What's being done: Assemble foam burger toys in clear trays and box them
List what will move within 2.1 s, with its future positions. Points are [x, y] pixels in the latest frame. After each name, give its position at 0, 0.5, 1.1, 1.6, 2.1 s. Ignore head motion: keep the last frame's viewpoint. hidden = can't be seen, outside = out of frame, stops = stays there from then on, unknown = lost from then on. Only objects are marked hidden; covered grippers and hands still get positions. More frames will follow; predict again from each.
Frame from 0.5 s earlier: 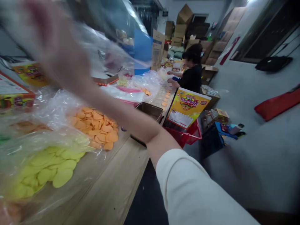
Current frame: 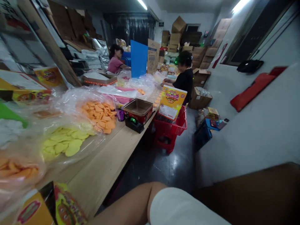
large clear plastic bag: [76, 118] outside outside outside outside

